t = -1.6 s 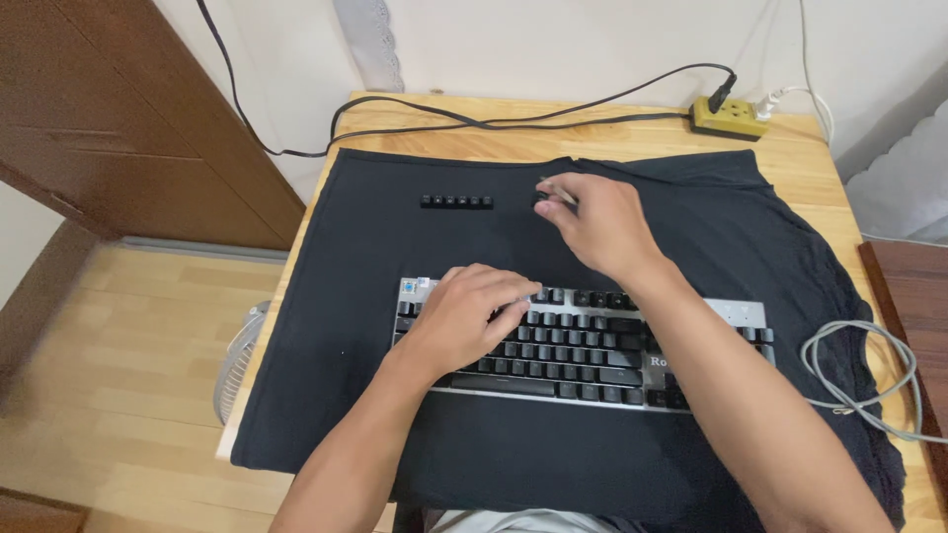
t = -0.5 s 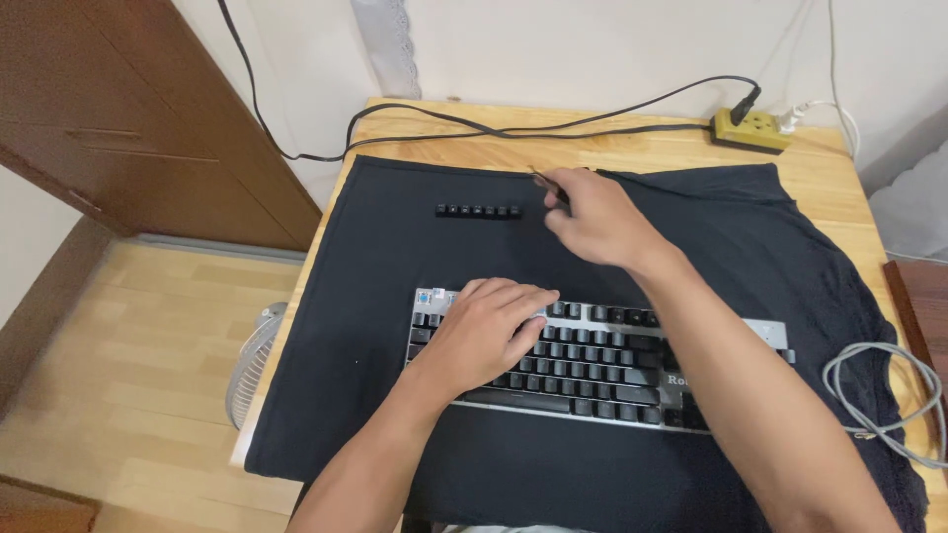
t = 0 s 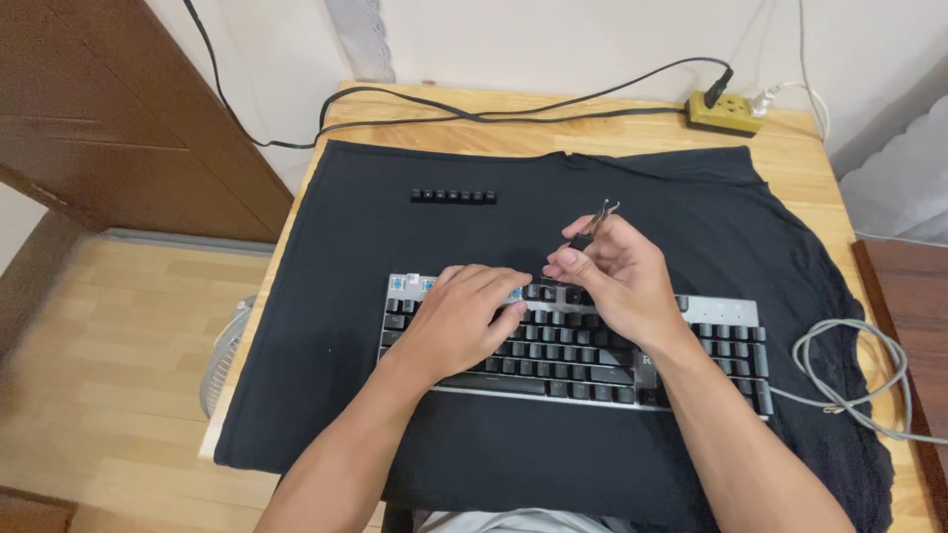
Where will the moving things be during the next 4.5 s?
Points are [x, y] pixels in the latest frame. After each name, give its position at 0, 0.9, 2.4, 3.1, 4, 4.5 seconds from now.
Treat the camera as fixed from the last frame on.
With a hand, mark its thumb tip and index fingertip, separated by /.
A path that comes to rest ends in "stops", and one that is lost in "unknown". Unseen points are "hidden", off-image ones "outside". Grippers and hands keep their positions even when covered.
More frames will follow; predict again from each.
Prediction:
keycap puller: [587, 234] [519, 281] [555, 271] [550, 304] [502, 194] [499, 188]
black keycap: [533, 292] hidden [527, 293] [521, 286] [506, 222] [500, 197]
left hand: [520, 308]/[530, 280] [496, 294]/[513, 272] [526, 306]/[528, 272] [518, 299]/[516, 283] [518, 309]/[529, 293] [518, 314]/[529, 292]
right hand: [559, 252]/[562, 232] [522, 293]/[515, 279] [541, 275]/[535, 263] [528, 287]/[520, 278] [511, 210]/[508, 199] [504, 206]/[503, 191]

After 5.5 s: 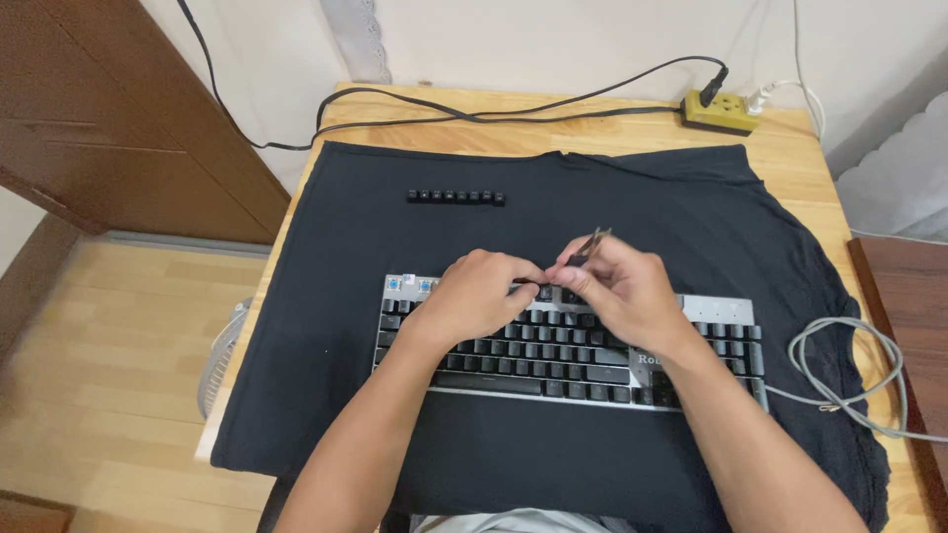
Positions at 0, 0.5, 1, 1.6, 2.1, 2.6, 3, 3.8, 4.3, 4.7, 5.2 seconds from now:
keycap puller: [581, 256] [534, 300] [553, 286] [577, 269] [581, 268] [589, 268] [606, 296] [581, 269] [514, 191] [506, 189] [574, 223]
black keycap: [545, 293] hidden hidden [531, 275] [542, 280] [546, 276] [543, 275] [553, 258] [514, 204] stops
left hand: [531, 290]/[544, 285] [515, 292]/[522, 301] [520, 296]/[533, 292] [544, 301]/[543, 261] [556, 297]/[543, 274] [550, 291]/[549, 265] [539, 286]/[548, 261] [536, 286]/[539, 254] [544, 299]/[552, 296] [544, 299]/[550, 297] [567, 317]/[574, 286]
right hand: [558, 270]/[558, 254] [538, 300]/[521, 291] [549, 294]/[539, 292] [566, 270]/[559, 274] [562, 273]/[556, 270] [568, 266]/[566, 263] [593, 266]/[576, 276] [560, 265]/[553, 248] [519, 204]/[522, 201] [510, 206]/[511, 191] [576, 248]/[560, 228]

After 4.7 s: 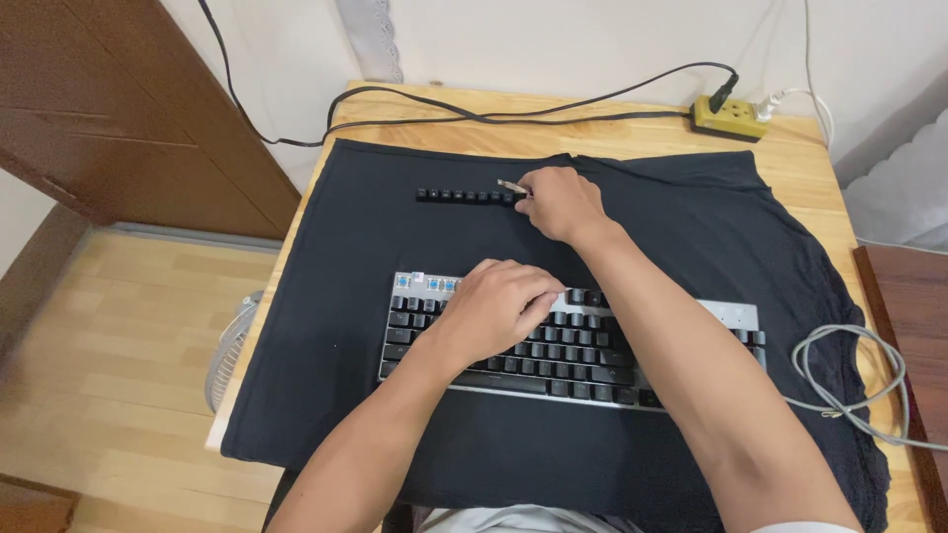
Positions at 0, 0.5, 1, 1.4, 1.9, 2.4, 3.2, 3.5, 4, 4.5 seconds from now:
keycap puller: [518, 188] [587, 223] [598, 272] [568, 295] [595, 281] [612, 277] [614, 271] [616, 269] [608, 307] [614, 249]
black keycap: [576, 296] hidden hidden hidden hidden hidden hidden [572, 288] [569, 282] [586, 242]
left hand: [555, 297]/[560, 295] [578, 316]/[585, 285] [572, 307]/[571, 289] [541, 292]/[555, 283] [543, 296]/[557, 287] [582, 306]/[575, 277] [587, 310]/[572, 292] [582, 305]/[577, 277] [565, 294]/[573, 266] [573, 309]/[585, 294]
right hand: [522, 205]/[523, 190] [589, 248]/[573, 228] [580, 288]/[579, 274] [568, 304]/[566, 298] [582, 292]/[583, 299] [594, 280]/[586, 279] [588, 284]/[584, 279] [599, 274]/[592, 267] [584, 291]/[578, 280] [594, 249]/[588, 233]

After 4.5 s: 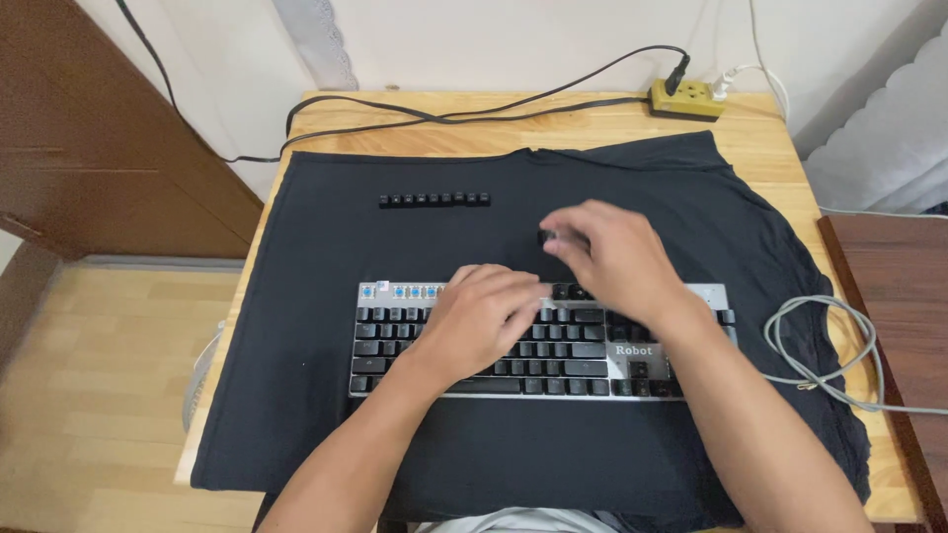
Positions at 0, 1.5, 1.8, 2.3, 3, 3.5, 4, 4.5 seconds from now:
keycap puller: [572, 241] [596, 244] [578, 270] [557, 284] [571, 273] [570, 289] [574, 276] [602, 299]
black keycap: [545, 237] [497, 198] stops
black keycap: [560, 290] [560, 290] hidden hidden hidden [526, 296] [540, 295] [534, 288]
left hand: [536, 306]/[548, 289] [547, 309]/[558, 286] [544, 308]/[552, 282] [531, 298]/[533, 289] [533, 298]/[537, 286] [548, 309]/[545, 276] [552, 309]/[544, 270] [536, 301]/[537, 273]
right hand: [552, 243]/[545, 228] [572, 261]/[571, 244] [561, 280]/[559, 268] [556, 292]/[548, 286] [560, 283]/[557, 286] [554, 285]/[547, 285] [555, 274]/[545, 270] [586, 275]/[577, 299]

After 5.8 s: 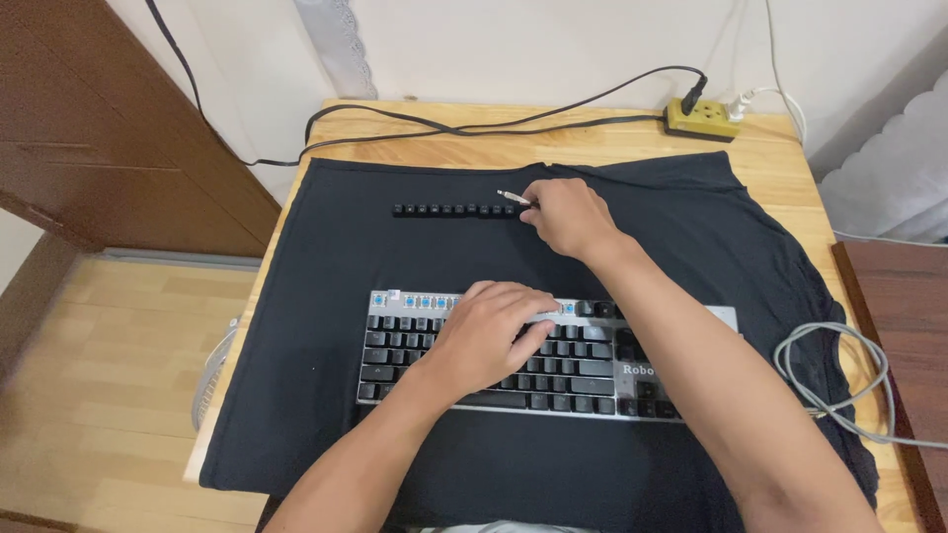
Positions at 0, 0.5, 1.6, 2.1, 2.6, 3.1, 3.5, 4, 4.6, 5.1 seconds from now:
keycap puller: [518, 198] [518, 200] [611, 304] [591, 299] [618, 288] [613, 292] [613, 288] [644, 317] [616, 256] [543, 190]
black keycap: [585, 308] [585, 308] hidden hidden hidden [559, 314] [578, 308] [573, 298] [588, 250] [539, 210]
left hand: [548, 326]/[558, 306] [548, 326]/[557, 302] [590, 330]/[576, 291] [583, 339]/[572, 295] [587, 338]/[575, 292] [588, 325]/[573, 301] [585, 320]/[577, 292] [574, 310]/[574, 285] [576, 318]/[584, 299] [576, 323]/[577, 316]
right hand: [527, 216]/[527, 202] [521, 219]/[523, 198] [593, 306]/[585, 296] [586, 304]/[589, 307] [596, 298]/[596, 309] [594, 301]/[587, 298] [596, 293]/[591, 283] [614, 302]/[606, 308] [591, 260]/[590, 244] [542, 215]/[545, 207]

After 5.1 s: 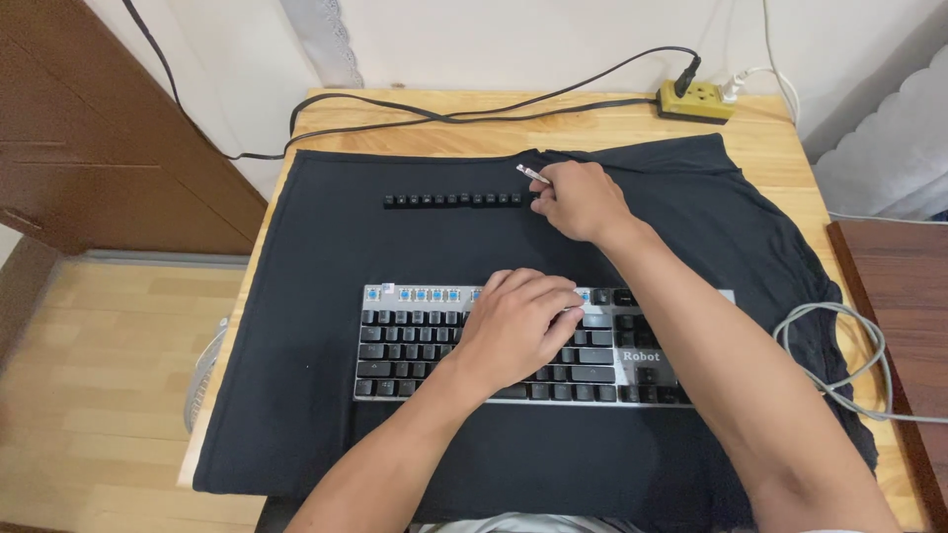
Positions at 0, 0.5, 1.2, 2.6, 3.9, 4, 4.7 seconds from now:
keycap puller: [538, 178] [535, 181] [646, 240] [624, 281] [651, 299] [669, 313] [634, 257]
black keycap: [600, 296] [600, 296] [600, 296] hidden [582, 295] [579, 294] [605, 251]
left hand: [577, 312]/[577, 305] [577, 314]/[578, 303] [584, 323]/[590, 295] [585, 323]/[589, 299] [584, 309]/[589, 279] [584, 309]/[586, 281] [581, 317]/[591, 293]
right hand: [538, 204]/[541, 195] [535, 206]/[533, 194] [623, 266]/[620, 233] [615, 289]/[611, 297] [623, 286]/[619, 302] [643, 283]/[637, 308] [605, 265]/[602, 246]

